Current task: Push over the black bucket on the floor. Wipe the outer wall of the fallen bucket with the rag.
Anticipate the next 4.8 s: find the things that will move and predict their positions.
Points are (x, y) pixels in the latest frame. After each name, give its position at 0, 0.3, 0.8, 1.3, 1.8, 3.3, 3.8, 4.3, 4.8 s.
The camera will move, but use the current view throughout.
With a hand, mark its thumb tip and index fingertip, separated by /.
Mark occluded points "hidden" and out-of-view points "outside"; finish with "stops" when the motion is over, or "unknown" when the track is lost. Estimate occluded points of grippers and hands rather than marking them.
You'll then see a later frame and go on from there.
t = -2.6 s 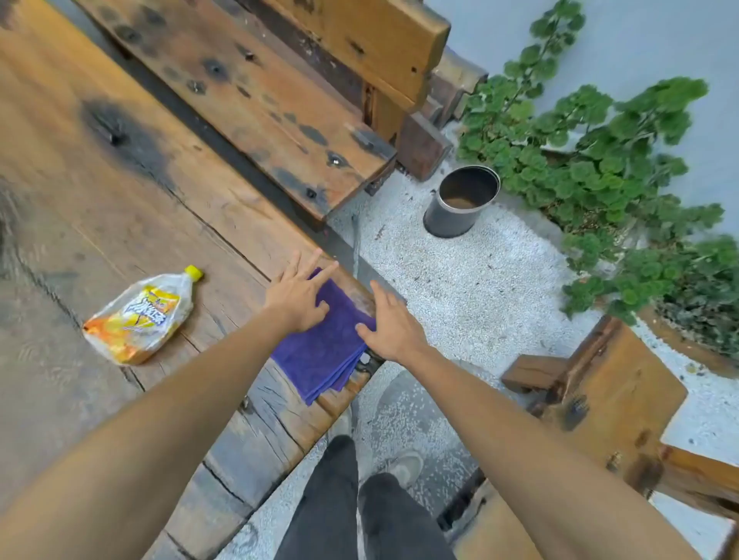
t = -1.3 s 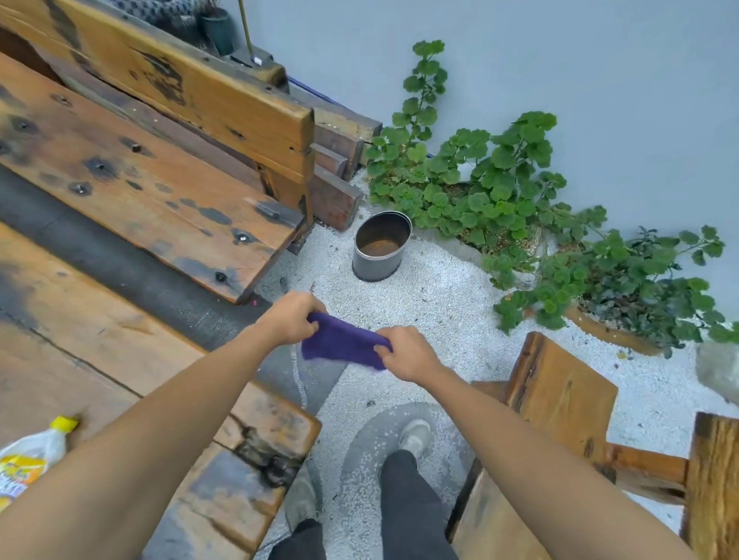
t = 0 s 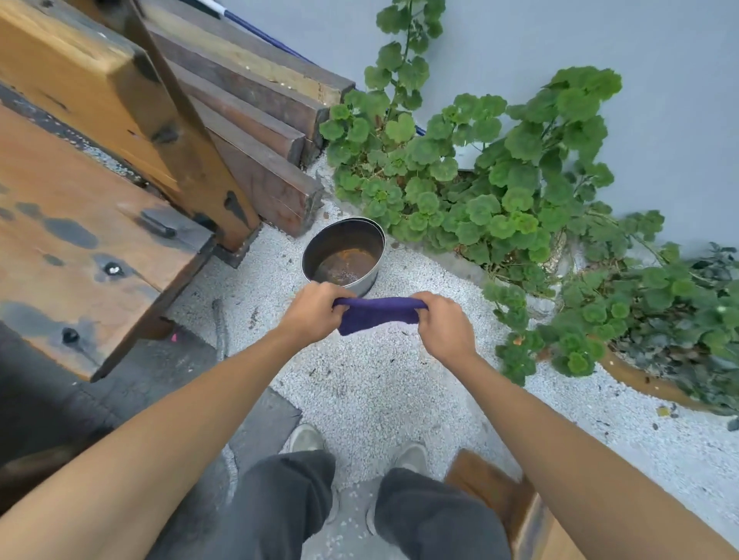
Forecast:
purple rag: (379, 312) (390, 302) (390, 283) (397, 284) (393, 291) (346, 312) (368, 322) (382, 276) (360, 293)
black bucket with metal rim: (344, 260) (344, 260) (344, 260) (342, 264) (349, 310) (341, 322) stops
left hand: (340, 304)/(357, 305) (360, 307)/(372, 307) (370, 301)/(371, 300) (357, 286)/(380, 260) (339, 280)/(342, 258) (352, 276)/(348, 264) (357, 285)/(354, 274) (365, 289)/(359, 260) (366, 296)/(357, 265)
right hand: (425, 307)/(408, 298) (423, 297)/(413, 288) (405, 279)/(398, 269) (410, 278)/(403, 267) (406, 279)/(397, 272) (332, 336)/(327, 313) (357, 340)/(354, 315) (385, 268)/(377, 266) (358, 292)/(353, 274)

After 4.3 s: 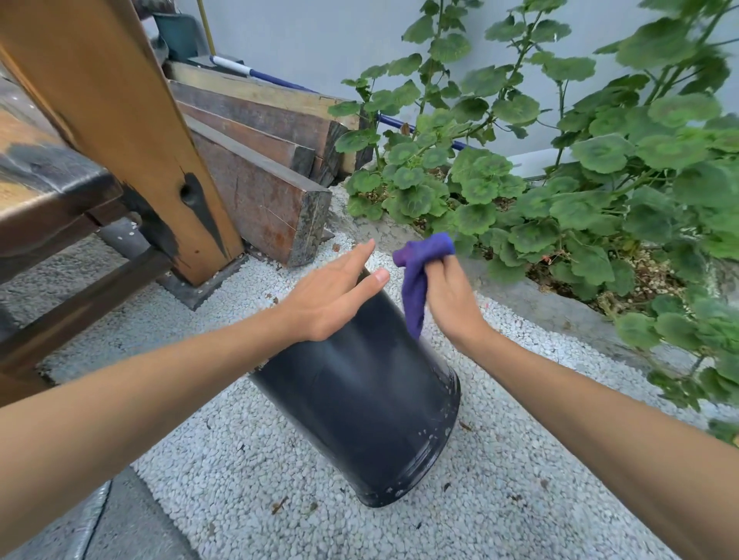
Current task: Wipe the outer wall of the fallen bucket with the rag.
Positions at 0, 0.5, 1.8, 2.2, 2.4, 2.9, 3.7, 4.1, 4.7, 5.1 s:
purple rag: (419, 274) (376, 315) (418, 329) (418, 339) (413, 346) (422, 353) (427, 358) (389, 302) (400, 323) (407, 329)
black bucket with metal rim: (358, 387) (351, 384) (356, 338) (352, 326) (352, 327) (353, 331) (350, 339) (347, 352) (360, 357) (365, 358)
left hand: (384, 275)/(374, 241) (388, 294)/(371, 256) (350, 238)/(333, 228) (349, 244)/(333, 220) (336, 246)/(329, 227) (375, 283)/(357, 215) (364, 249)/(346, 245) (350, 250)/(332, 278) (380, 233)/(366, 264) (398, 241)/(358, 283)
right hand: (427, 250)/(410, 258) (372, 307)/(366, 283) (410, 313)/(404, 297) (399, 349)/(413, 341) (396, 353)/(412, 348) (406, 357)/(425, 357) (435, 344)/(445, 350) (397, 266)/(405, 263) (357, 293)/(361, 266) (392, 290)/(388, 274)

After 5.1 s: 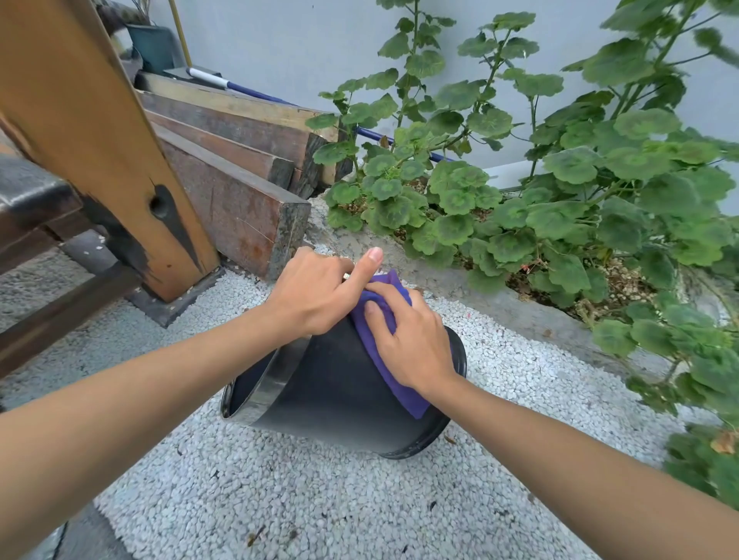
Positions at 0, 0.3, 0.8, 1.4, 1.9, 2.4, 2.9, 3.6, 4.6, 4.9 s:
purple rag: (387, 343) (413, 349) (417, 317) (385, 316) (392, 355) (435, 337) (334, 345) (385, 377) (355, 390) (350, 430)
black bucket with metal rim: (343, 375) (341, 375) (342, 394) (349, 403) (349, 403) (359, 401) (347, 392) (328, 398) (306, 448) (296, 457)
left hand: (376, 253)/(335, 296) (380, 253)/(335, 293) (350, 287)/(324, 323) (362, 251)/(358, 274) (353, 237)/(348, 247) (359, 218)/(366, 250) (311, 218)/(345, 267) (343, 299)/(339, 316) (335, 301)/(339, 288) (319, 307)/(318, 300)
right hand: (371, 302)/(367, 286) (406, 303)/(396, 299) (429, 255)/(430, 287) (387, 252)/(372, 270) (360, 289)/(380, 327) (444, 283)/(431, 285) (304, 384)/(290, 359) (392, 386)/(369, 381) (319, 421)/(303, 393) (342, 482)/(305, 465)

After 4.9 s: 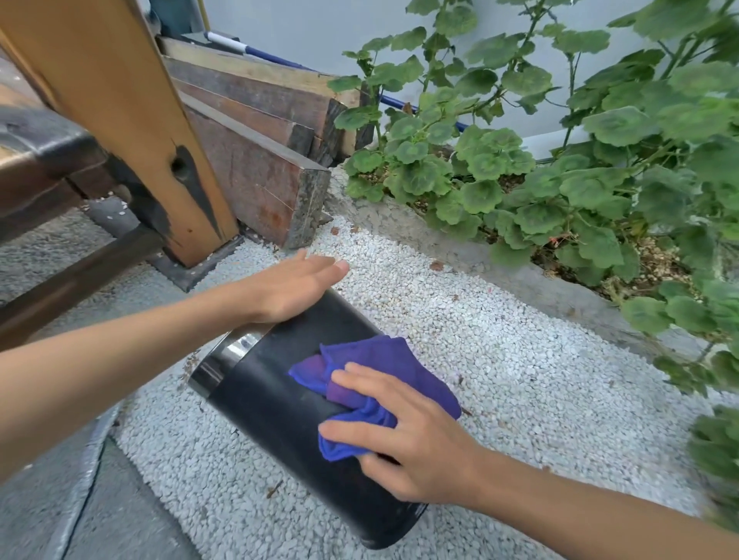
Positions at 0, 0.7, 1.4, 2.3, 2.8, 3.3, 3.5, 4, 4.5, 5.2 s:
purple rag: (372, 389) (402, 338) (471, 317) (403, 275) (413, 313) (403, 352) (424, 323) (434, 270) (389, 342) (428, 343)
black bucket with metal rim: (318, 413) (331, 425) (366, 378) (382, 330) (385, 327) (385, 324) (384, 326) (375, 332) (385, 330) (383, 332)
left hand: (343, 267)/(341, 263) (338, 273)/(342, 254) (404, 261)/(422, 257) (400, 239)/(431, 221) (402, 278)/(431, 218) (422, 243)/(430, 224) (416, 245)/(429, 222) (392, 242)/(411, 215) (463, 287)/(460, 240) (454, 268)/(456, 241)
right hand: (363, 437)/(328, 419) (384, 325)/(385, 300) (472, 292)/(477, 264) (378, 295)/(376, 253) (371, 351)/(355, 322) (379, 385)/(356, 391) (429, 328)/(397, 318) (396, 301)/(382, 278) (349, 385)/(335, 374) (415, 374)/(393, 361)

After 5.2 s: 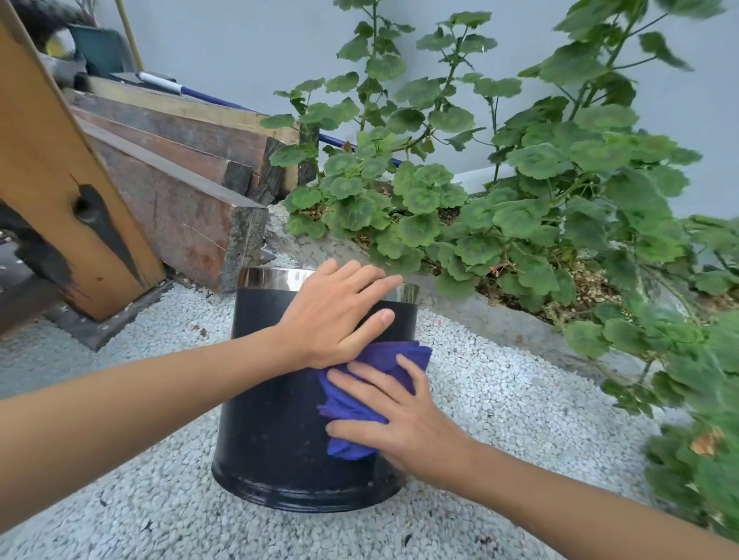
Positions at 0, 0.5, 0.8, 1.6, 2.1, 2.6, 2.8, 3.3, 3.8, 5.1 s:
purple rag: (372, 393) (385, 320) (311, 324) (314, 348) (319, 394) (333, 389) (364, 386) (269, 262) (213, 336) (296, 391)
black bucket with metal rim: (318, 387) (280, 403) (273, 397) (269, 386) (285, 377) (297, 375) (280, 377) (209, 422) (203, 383) (199, 403)
left hand: (391, 308)/(393, 278) (299, 296)/(322, 262) (257, 275)/(293, 254) (286, 261)/(307, 252) (361, 279)/(363, 251) (378, 267)/(372, 266) (337, 258)/(333, 260) (240, 253)/(211, 282) (178, 232)/(166, 272) (238, 232)/(210, 265)
right hand: (359, 430)/(333, 418) (378, 294)/(364, 259) (286, 364)/(285, 280) (257, 410)/(236, 363) (280, 468)/(246, 407) (338, 431)/(303, 395) (359, 383)/(346, 350) (259, 285)/(256, 243) (175, 405)/(171, 326) (280, 342)/(287, 333)

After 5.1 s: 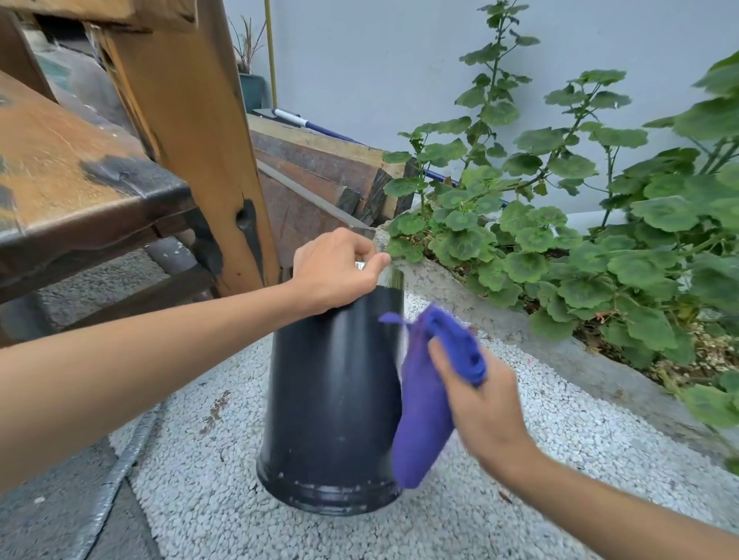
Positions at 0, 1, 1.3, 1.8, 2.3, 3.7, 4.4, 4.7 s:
purple rag: (432, 390) (407, 302) (412, 275) (378, 360) (396, 444) (477, 373) (486, 407) (483, 391)
black bucket with metal rim: (335, 387) (367, 375) (369, 369) (366, 366) (366, 374) (387, 369) (395, 371) (393, 365)
left hand: (383, 252)/(358, 276) (390, 232)/(409, 256) (396, 245)/(404, 228) (408, 252)/(410, 254) (406, 275)/(398, 263) (403, 310)/(415, 247) (445, 301)/(440, 270) (429, 300)/(431, 269)
right hand: (426, 346)/(424, 340) (401, 309)/(396, 277) (400, 270)/(397, 254) (348, 401)/(327, 349) (398, 478)/(353, 442) (466, 363)/(454, 378) (421, 445)/(472, 377) (432, 435)/(472, 359)

